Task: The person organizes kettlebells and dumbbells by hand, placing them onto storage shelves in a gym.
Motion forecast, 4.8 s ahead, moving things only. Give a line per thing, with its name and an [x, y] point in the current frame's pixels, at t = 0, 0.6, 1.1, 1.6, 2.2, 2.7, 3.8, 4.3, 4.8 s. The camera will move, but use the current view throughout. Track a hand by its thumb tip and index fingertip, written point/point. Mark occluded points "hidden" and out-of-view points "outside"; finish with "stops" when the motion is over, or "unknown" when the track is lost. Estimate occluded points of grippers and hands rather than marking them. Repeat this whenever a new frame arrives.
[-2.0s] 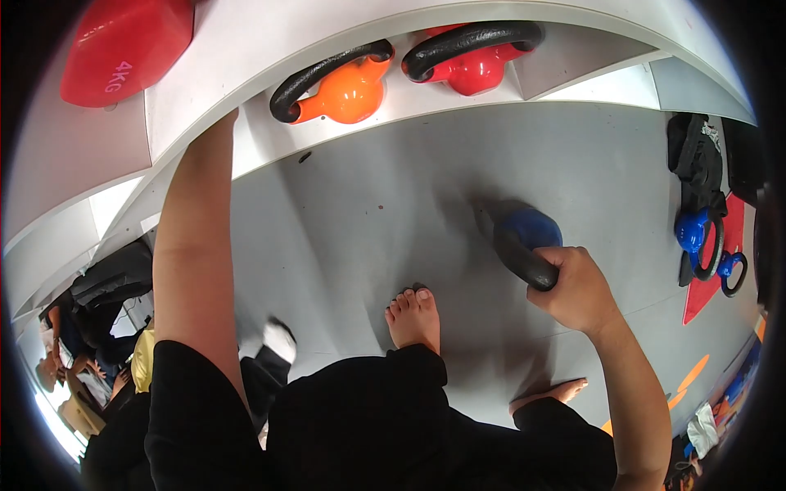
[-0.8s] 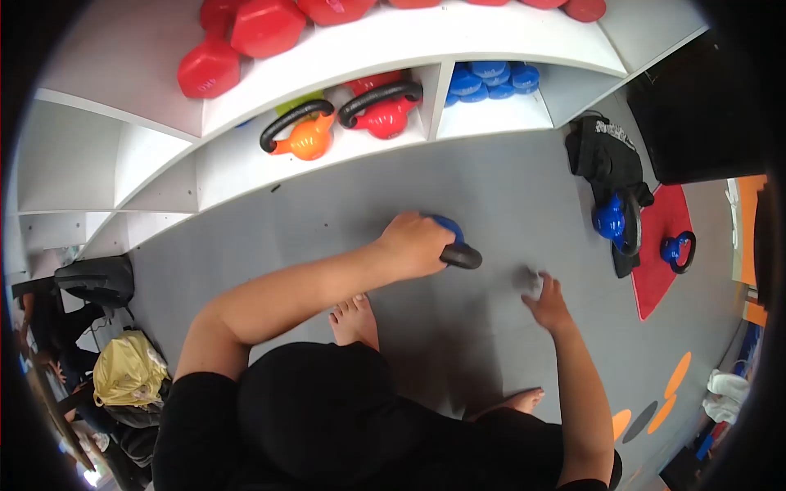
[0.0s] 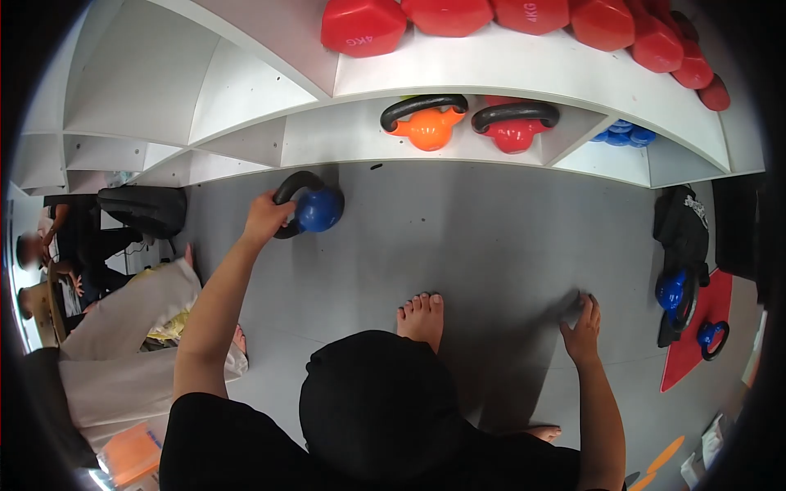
blue kettlebell with black handle: [311, 206] [327, 188] [327, 115] [336, 109] [320, 115] [317, 114] hidden [289, 90] [305, 99]
left hand: [295, 205]/[291, 204] [306, 174]/[301, 176] [316, 130]/[317, 133] [430, 298]/[419, 289] [310, 110]/[294, 105] [333, 101]/[298, 115] [330, 101]/[286, 116] [307, 105]/[302, 106] [457, 183]/[439, 178]
right hand: [563, 325]/[584, 294] [499, 263]/[566, 254] [500, 266]/[564, 256] [499, 267]/[564, 255] [498, 267]/[563, 254] [498, 267]/[562, 254] [498, 266]/[561, 253] [496, 266]/[561, 255] [584, 299]/[591, 279]

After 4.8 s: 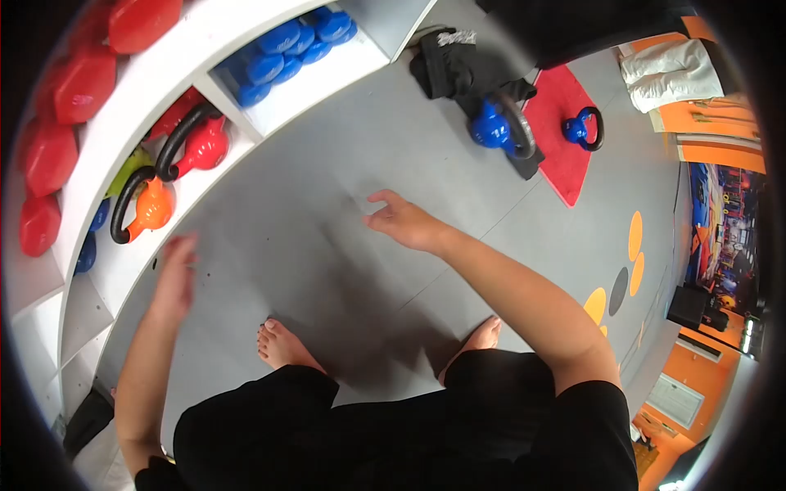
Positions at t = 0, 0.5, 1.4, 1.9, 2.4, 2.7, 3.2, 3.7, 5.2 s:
glossy blue kettlebell with black handle: [497, 128] [502, 129] [487, 129] [493, 134] [382, 265] [262, 283] [234, 279] [218, 296] [96, 298]
small blue kettlebell with black handle: [581, 129] [581, 129] [583, 136] [514, 270] [487, 288] [483, 286] [367, 279] [270, 259] [281, 261]
left hand: [184, 238]/[181, 239] [556, 138]/[520, 134] [528, 110]/[523, 114] [528, 155]/[519, 150] [430, 284]/[412, 268] [265, 321]/[258, 311] [225, 311]/[223, 308] [205, 318]/[204, 309] [154, 285]/[135, 266]
right hand: [357, 232]/[368, 199] [570, 148]/[566, 137] [585, 132]/[588, 137] [536, 275]/[530, 266] [503, 308]/[501, 295] [498, 308]/[499, 299] [380, 305]/[377, 291] [263, 259]/[263, 253] [286, 273]/[286, 266]

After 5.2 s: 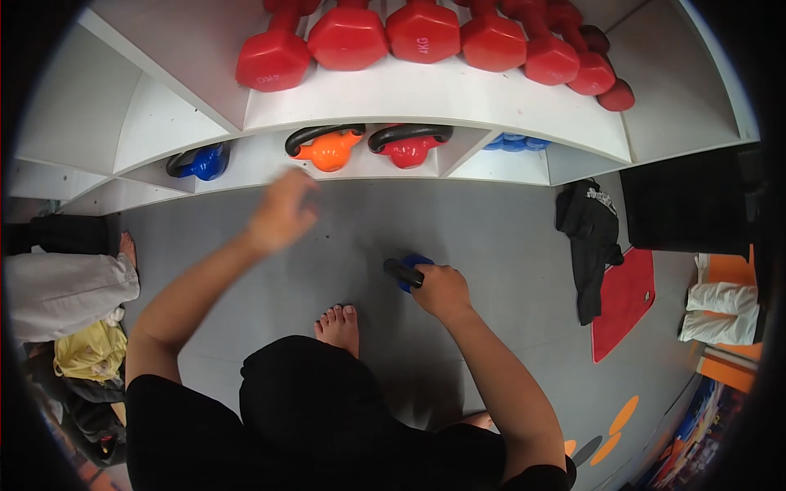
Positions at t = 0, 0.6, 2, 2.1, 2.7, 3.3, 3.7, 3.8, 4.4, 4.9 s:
small blue kettlebell with black handle: [409, 274] [373, 269] [258, 147] stops
left hand: [308, 211]/[306, 185] [232, 320]/[207, 325] [228, 334]/[203, 340] [226, 334]/[205, 342] [396, 299]/[386, 273] [537, 402]/[542, 380] [526, 402]/[536, 373] [516, 407]/[525, 378] [501, 419]/[513, 390] [503, 430]/[519, 402]
right hand: [418, 286]/[419, 280] [371, 277]/[375, 274] [282, 232]/[262, 213] [393, 294]/[380, 274] [536, 366]/[559, 339] [527, 358]/[546, 331] [521, 355]/[541, 337] [520, 355]/[540, 338] [522, 356]/[546, 336] [525, 357]/[548, 335]

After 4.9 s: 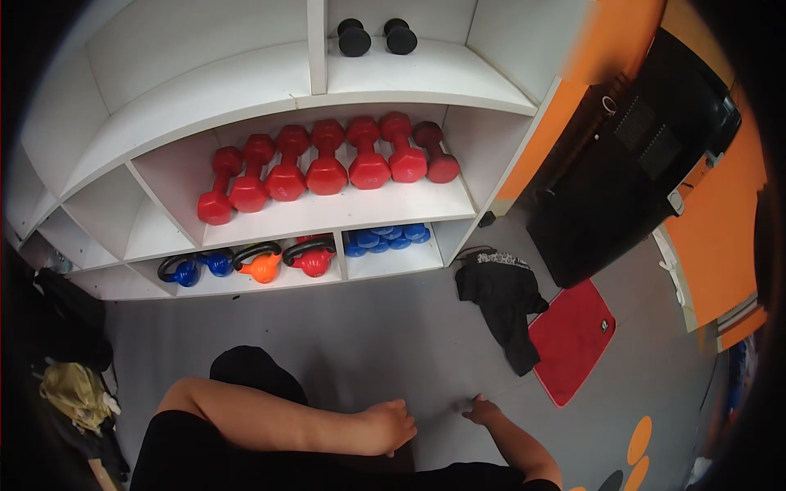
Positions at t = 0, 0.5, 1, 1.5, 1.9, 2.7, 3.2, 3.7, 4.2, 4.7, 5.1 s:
left hand: [391, 452]/[401, 427] [393, 451]/[404, 424] [402, 441]/[409, 414] [406, 440]/[415, 414] [363, 450]/[379, 421] [405, 448]/[397, 427] outside unknown
right hand: [460, 416]/[484, 394] [463, 413]/[481, 396] [456, 410]/[479, 398] [467, 323]/[472, 322] [414, 171]/[417, 169] [427, 453]/[447, 449] outside unknown

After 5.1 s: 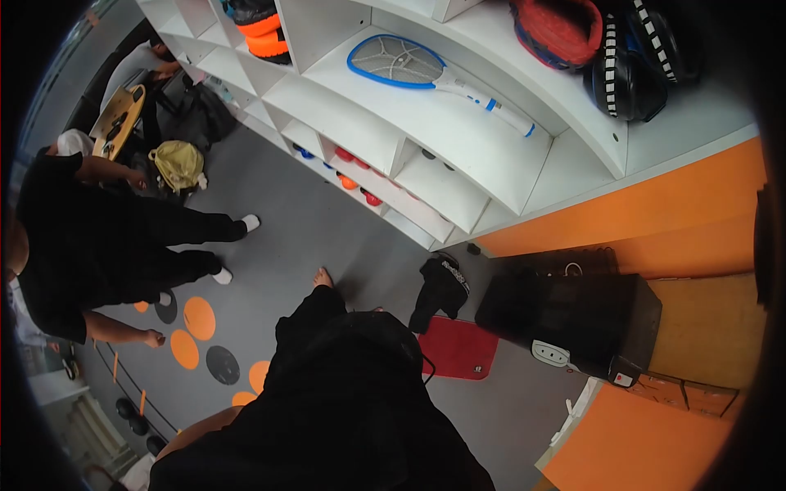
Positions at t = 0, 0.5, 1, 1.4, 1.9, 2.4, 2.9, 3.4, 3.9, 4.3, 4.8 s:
small black dumbbell: [448, 167] [448, 167] [448, 167] [449, 176] [451, 189] [344, 268] [273, 334] [324, 221] [323, 264] [382, 336] [471, 379]
small black dumbbell: [429, 155] [429, 155] [429, 155] hidden hidden hidden [438, 174] [428, 267] [435, 442] outside outside
left hand: [268, 392]/[279, 400] [277, 393]/[276, 390] [283, 322]/[297, 309] [320, 309]/[319, 298] [351, 284]/[351, 284] [351, 257]/[349, 262] [284, 324]/[280, 327] [343, 227]/[335, 228] [335, 278]/[328, 277] [389, 345]/[383, 344] [475, 387]/[474, 385]
right hand: [427, 411]/[425, 413] [434, 400]/[432, 402] [429, 253]/[436, 250] [460, 159]/[473, 162] [443, 168]/[452, 166] [418, 192]/[422, 190] [437, 148]/[440, 148] [405, 254]/[412, 260] [438, 435]/[435, 441] outside outside

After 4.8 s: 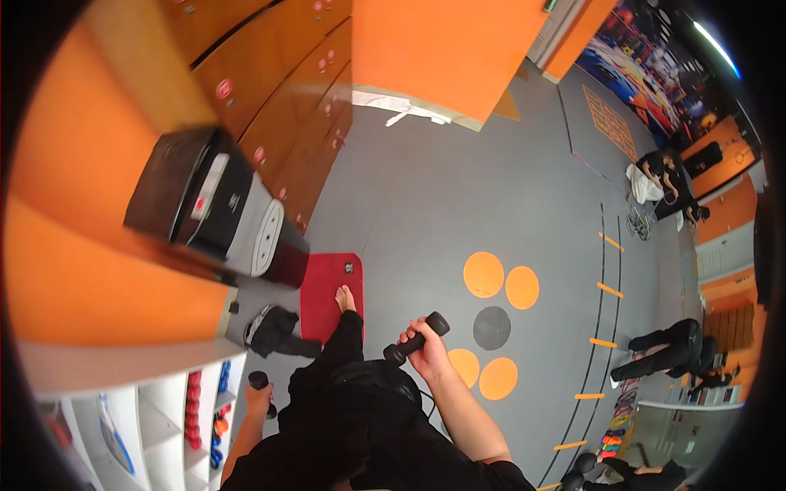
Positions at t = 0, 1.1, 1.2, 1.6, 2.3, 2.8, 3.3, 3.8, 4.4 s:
small black dumbbell: [262, 392] [364, 280] [366, 276] [371, 246] [373, 246] [373, 246] [373, 246] [373, 246] hidden
small black dumbbell: [416, 339] [399, 248] [398, 246] [396, 242] [396, 242] [396, 242] [396, 242] [396, 242] hidden
left hand: [271, 384]/[268, 387] [369, 276]/[368, 278] [370, 271]/[369, 273] [374, 244]/[369, 246] [364, 244]/[363, 248] [329, 242]/[331, 242] [305, 362]/[301, 356] outside/[287, 490] outside
right hand: [412, 324]/[419, 323] [403, 242]/[400, 246] [403, 242]/[401, 248] [407, 271]/[409, 268] [398, 270]/[400, 269] [401, 227]/[395, 226] [341, 315]/[330, 306] [294, 461]/[285, 456] [234, 489]/[233, 486]

